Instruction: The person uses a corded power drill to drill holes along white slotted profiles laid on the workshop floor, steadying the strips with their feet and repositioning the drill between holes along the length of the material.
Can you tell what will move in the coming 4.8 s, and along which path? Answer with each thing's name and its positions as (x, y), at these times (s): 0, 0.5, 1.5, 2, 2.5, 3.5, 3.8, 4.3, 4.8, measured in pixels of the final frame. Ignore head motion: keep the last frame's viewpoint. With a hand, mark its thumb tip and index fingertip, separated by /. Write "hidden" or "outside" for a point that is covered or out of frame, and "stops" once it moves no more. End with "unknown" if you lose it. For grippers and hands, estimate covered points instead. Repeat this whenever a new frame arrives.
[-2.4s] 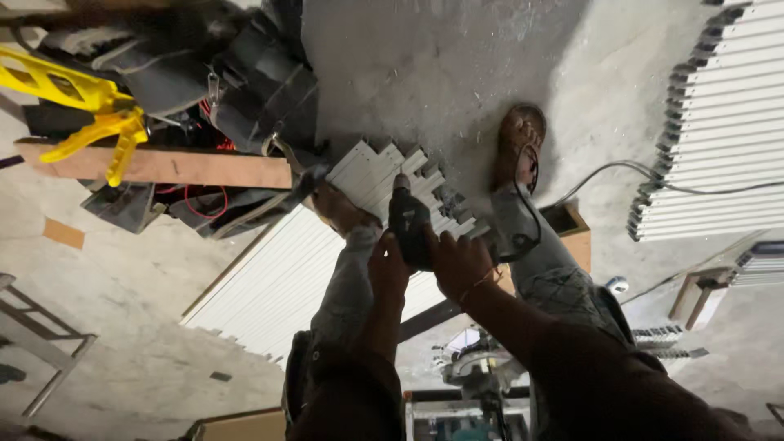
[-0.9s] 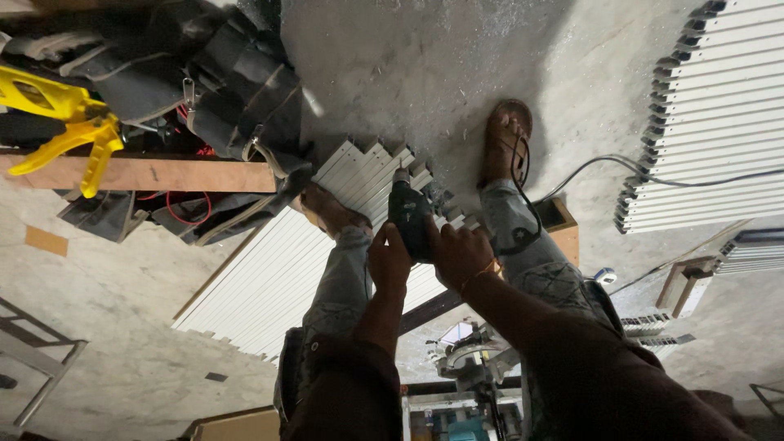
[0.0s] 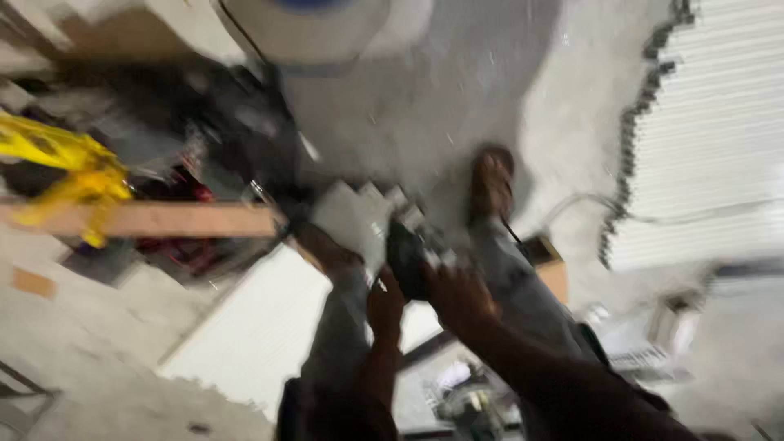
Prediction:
black corded power drill: (407, 255) (414, 270) (430, 288) (426, 259) (427, 258) (428, 256) (419, 264) (415, 261) (414, 258)
left hand: (384, 266)/(383, 263) (409, 288)/(393, 285) (420, 258)/(418, 259) (432, 253)/(408, 245) (431, 254)/(408, 247) (429, 255)/(424, 260) (423, 267)/(404, 259) (415, 267)/(394, 251) (415, 264)/(392, 250)
right hand: (434, 285)/(425, 260) (444, 329)/(430, 270) (445, 333)/(441, 287) (439, 304)/(438, 257) (438, 306)/(439, 256) (439, 308)/(437, 255) (430, 327)/(435, 267) (426, 318)/(427, 262) (425, 316)/(425, 258)

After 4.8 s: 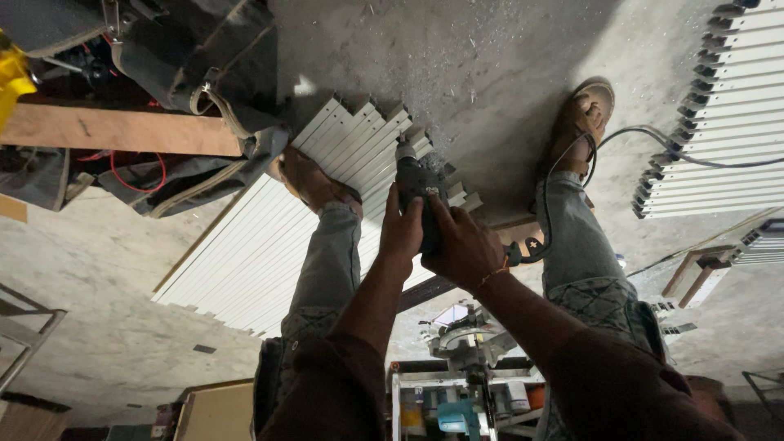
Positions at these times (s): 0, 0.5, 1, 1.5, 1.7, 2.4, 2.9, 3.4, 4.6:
black corded power drill: (419, 192) (419, 194) (420, 191) (419, 185) (419, 182) (419, 184) (416, 207) (403, 208) (405, 216)
left hand: (419, 200)/(394, 183) (419, 200)/(394, 183) (419, 200)/(395, 182) (416, 203)/(395, 192) (418, 201)/(398, 190) (415, 199)/(398, 189) (410, 223)/(397, 208) (398, 222)/(384, 210) (395, 225)/(388, 213)
right hand: (428, 260)/(432, 192) (427, 259)/(433, 193) (427, 260)/(435, 191) (418, 243)/(424, 187) (420, 243)/(429, 186) (420, 237)/(428, 181) (422, 259)/(425, 205) (409, 258)/(413, 210) (413, 258)/(410, 216)

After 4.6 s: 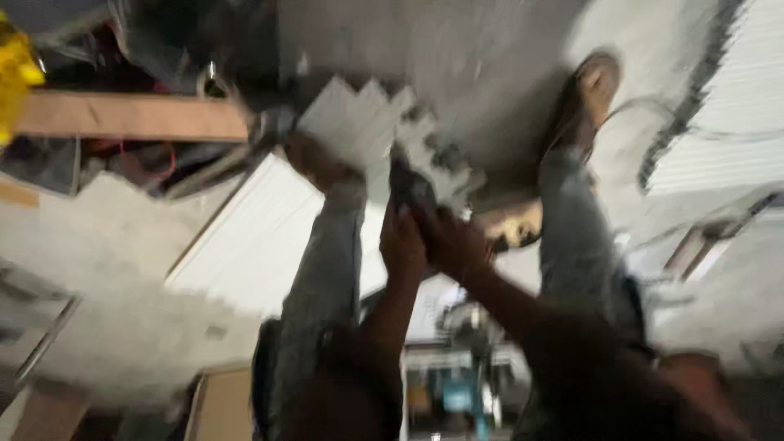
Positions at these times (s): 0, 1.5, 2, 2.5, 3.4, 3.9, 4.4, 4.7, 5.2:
black corded power drill: (413, 196) (418, 195) (415, 190) (410, 186) (411, 182) (412, 180) (413, 182) (435, 182) (434, 181)
left hand: (403, 206)/(395, 194) (417, 202)/(402, 190) (416, 197)/(396, 189) (407, 194)/(392, 185) (404, 191)/(392, 184) (403, 188)/(393, 181) (405, 194)/(396, 188) (427, 197)/(414, 186) (427, 190)/(413, 180)
right hand: (421, 238)/(418, 196) (432, 254)/(424, 201) (428, 249)/(422, 195) (411, 234)/(416, 188) (413, 229)/(415, 183) (414, 226)/(414, 179) (420, 226)/(416, 186) (437, 231)/(438, 188) (431, 234)/(439, 182)

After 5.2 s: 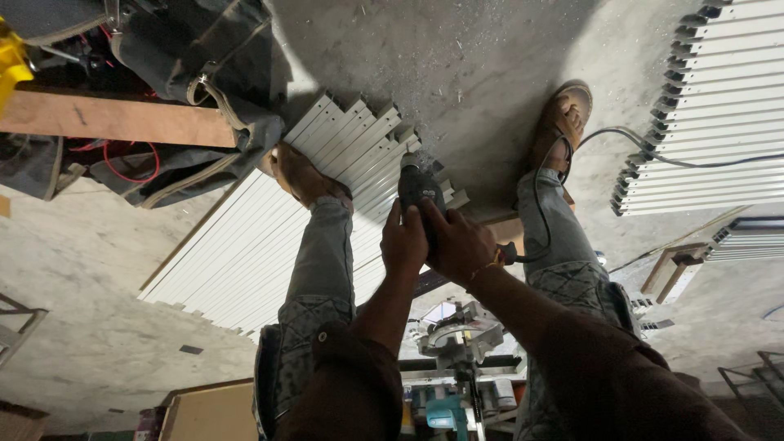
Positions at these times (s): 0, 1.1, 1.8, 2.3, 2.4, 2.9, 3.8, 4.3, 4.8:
left hand: (413, 206)/(399, 197) (412, 211)/(404, 207) (414, 209)/(402, 204) (418, 212)/(404, 207) (417, 212)/(403, 207) (418, 215)/(407, 207) (410, 223)/(401, 213) (412, 228)/(403, 218) (414, 228)/(406, 217)
right hand: (417, 249)/(425, 198) (428, 246)/(426, 202) (426, 249)/(427, 199) (429, 252)/(429, 203) (429, 253)/(430, 203) (430, 258)/(430, 205) (425, 260)/(424, 214) (427, 266)/(425, 219) (430, 258)/(426, 218)

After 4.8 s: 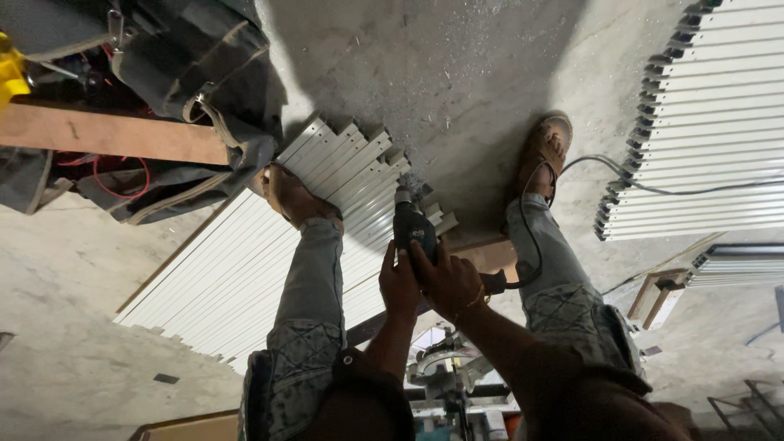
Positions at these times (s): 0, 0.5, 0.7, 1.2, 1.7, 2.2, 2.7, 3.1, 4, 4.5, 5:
black corded power drill: (414, 232) (416, 230) (416, 228) (415, 224) (409, 247) (421, 256) (483, 278) (442, 282) (414, 248) stops
left hand: (402, 250)/(395, 240) (404, 248)/(399, 236) (404, 246)/(399, 234) (401, 238)/(401, 229) (395, 256)/(388, 247) (406, 258)/(399, 251) (464, 280)/(452, 268) (428, 286)/(422, 273) (404, 256)/(398, 243) stops
right hand: (417, 279)/(414, 240) (423, 276)/(416, 237) (423, 276)/(415, 237) (428, 266)/(415, 232) (440, 292)/(427, 250) (455, 300)/(438, 255) (531, 322)/(504, 277) (484, 319)/(461, 279) (454, 284)/(432, 247) (455, 285)/(435, 245) (449, 281)/(434, 244)

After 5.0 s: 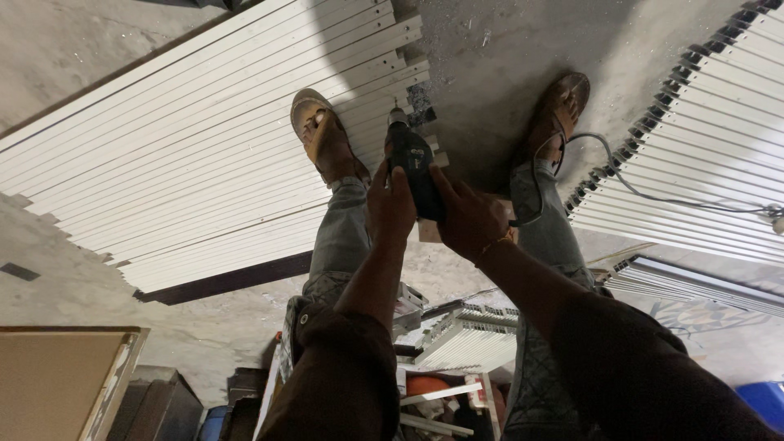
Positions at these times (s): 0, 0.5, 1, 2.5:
black corded power drill: (410, 163) (408, 159) (402, 149) (408, 143)
left hand: (397, 168)/(386, 160) (392, 165)/(385, 159) (380, 145)/(381, 143) (383, 166)/(385, 169)
right hand: (438, 213)/(436, 166) (436, 207)/(429, 160) (427, 190)/(419, 140) (437, 200)/(421, 166)

